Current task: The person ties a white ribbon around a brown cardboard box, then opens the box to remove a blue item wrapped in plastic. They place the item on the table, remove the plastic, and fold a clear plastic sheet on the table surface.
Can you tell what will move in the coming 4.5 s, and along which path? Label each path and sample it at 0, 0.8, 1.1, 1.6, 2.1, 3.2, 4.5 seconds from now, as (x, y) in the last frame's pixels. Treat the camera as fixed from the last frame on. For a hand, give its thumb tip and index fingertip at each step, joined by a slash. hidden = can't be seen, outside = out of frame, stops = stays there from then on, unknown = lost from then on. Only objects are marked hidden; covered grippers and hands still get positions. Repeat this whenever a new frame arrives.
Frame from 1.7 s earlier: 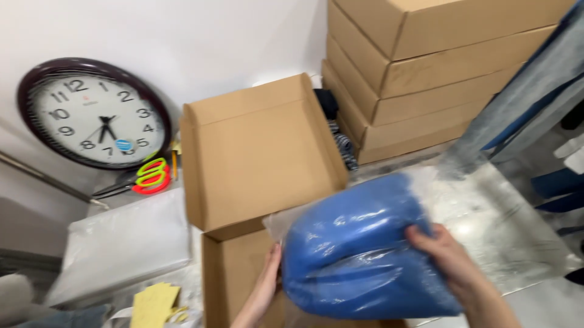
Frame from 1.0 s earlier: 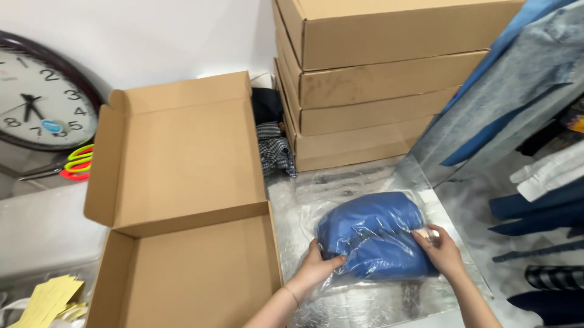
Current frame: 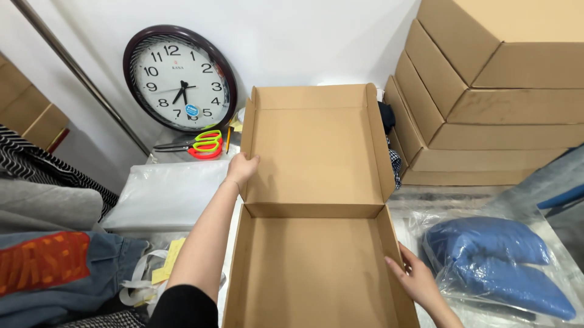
brown cardboard box: (315, 210) (335, 248) outside outside (346, 313) (331, 216) (324, 271)
left hand: (259, 156)/(247, 155) (257, 268)/(247, 239) (218, 319)/(252, 298) outside outside (218, 211)/(214, 187) outside/(248, 320)
right hand: (389, 258)/(393, 241) (452, 251)/(426, 247) (514, 291)/(465, 297) outside outside (476, 197)/(474, 182) (423, 302)/(418, 286)

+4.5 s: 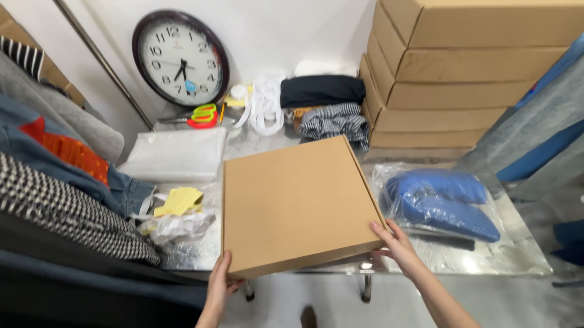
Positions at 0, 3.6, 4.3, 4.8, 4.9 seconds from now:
brown cardboard box: (297, 205) (411, 11) (411, 11) hidden hidden
rolled blue garment: (438, 200) (333, 195) (325, 197) (274, 171) (266, 176)
clear plastic bag: (434, 202) (330, 202) (325, 202) (278, 172) (269, 176)
left hand: (228, 251)/(232, 246) (394, 133)/(405, 146) (280, 179)/(276, 191) (221, 203)/(228, 188) (226, 224)/(234, 208)
right hand: (374, 222)/(375, 217) (348, 193)/(373, 176) (363, 173)/(363, 180) (324, 159)/(325, 158) unknown

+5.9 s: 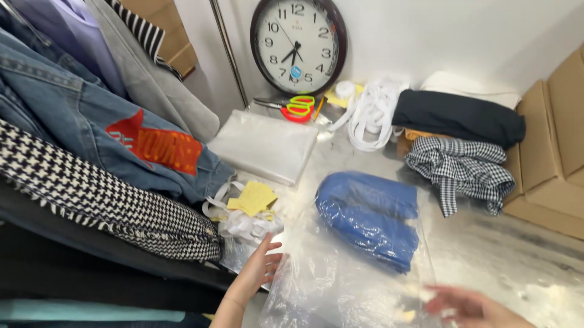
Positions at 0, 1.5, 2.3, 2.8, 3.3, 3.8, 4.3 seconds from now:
rolled blue garment: (368, 217) (368, 217) (368, 217) (368, 217) (362, 185) (364, 183) (364, 191)
clear plastic bag: (354, 260) (356, 217) (348, 225) (348, 219) (356, 213) (360, 188) (363, 188)
left hand: (268, 234)/(282, 244) (370, 304)/(379, 289) (340, 271)/(346, 270) (359, 246)/(357, 238) (360, 182)/(327, 189) (349, 198)/(329, 190) (359, 187)/(357, 187)
right hand: (443, 307)/(429, 276) (417, 309)/(416, 300) (387, 293)/(393, 270) (367, 272)/(374, 275) (386, 162)/(387, 153) (369, 162)/(369, 162) (385, 165)/(380, 174)

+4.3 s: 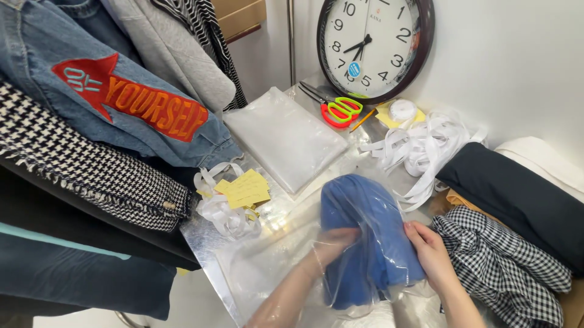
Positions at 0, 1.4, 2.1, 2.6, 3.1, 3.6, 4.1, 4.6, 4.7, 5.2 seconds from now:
rolled blue garment: (367, 239) (262, 296) (252, 252) (304, 282) outside outside (573, 200) (581, 196) stops
clear plastic bag: (338, 260) (413, 254) outside outside outside outside outside outside (377, 323) outside
left hand: (361, 233)/(361, 231) (251, 320)/(240, 316) (230, 284)/(233, 278) (282, 293)/(263, 296) (389, 324)/(389, 304) outside (539, 235)/(546, 225) (295, 286)/(299, 272) (274, 298)/(277, 280) outside
right hand: (407, 223)/(397, 229) (551, 225)/(540, 232) (301, 285)/(322, 257) unknown

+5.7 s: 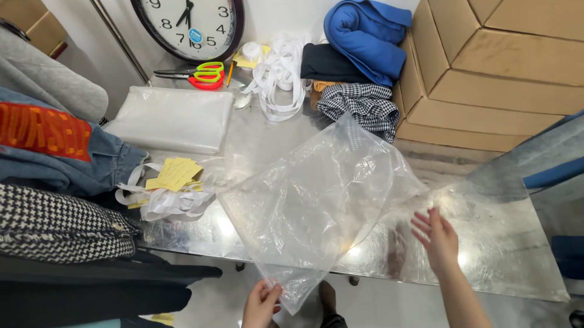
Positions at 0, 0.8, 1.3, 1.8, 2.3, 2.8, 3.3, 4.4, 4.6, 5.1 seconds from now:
clear plastic bag: (315, 205) (346, 232) (345, 217) (345, 217) (345, 217) (345, 217) (350, 219) (388, 220) (398, 220) (408, 221)
left hand: (280, 285)/(278, 282) (270, 290)/(254, 284) (314, 197)/(301, 177) (295, 199)/(285, 180) (328, 252)/(323, 223) (266, 272)/(242, 268) (304, 241)/(291, 240) (335, 165)/(322, 164) (344, 171)/(339, 173) (330, 229)/(329, 226)
right hand: (434, 209)/(424, 211) (467, 224)/(470, 224) (342, 196)/(341, 172) (403, 166)/(406, 151) (393, 235)/(395, 213) (396, 243)/(402, 221) (368, 253)/(363, 242) (427, 274)/(426, 279) (437, 270)/(436, 272) (456, 230)/(452, 234)

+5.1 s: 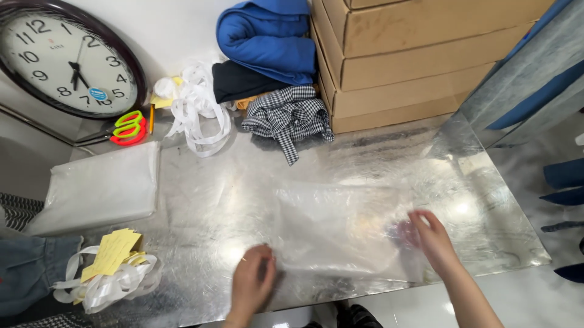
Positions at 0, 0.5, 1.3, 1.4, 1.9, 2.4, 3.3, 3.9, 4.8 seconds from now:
clear plastic bag: (345, 230) (351, 238) (345, 248) (336, 246) (336, 246) (336, 246) (204, 219) (114, 188) hidden
left hand: (272, 258)/(272, 255) (282, 263)/(278, 260) (284, 298)/(293, 255) (322, 289)/(325, 253) (367, 300)/(367, 271) (296, 287)/(275, 266) (149, 224)/(153, 223) (77, 202)/(77, 197) (241, 173)/(258, 149)
right hand: (411, 214)/(409, 218) (422, 263)/(422, 269) (418, 272)/(438, 269) (415, 272)/(436, 265) (373, 251)/(383, 231) (395, 265)/(403, 239) (289, 198)/(298, 204) (179, 179)/(184, 183) (389, 238)/(385, 229)

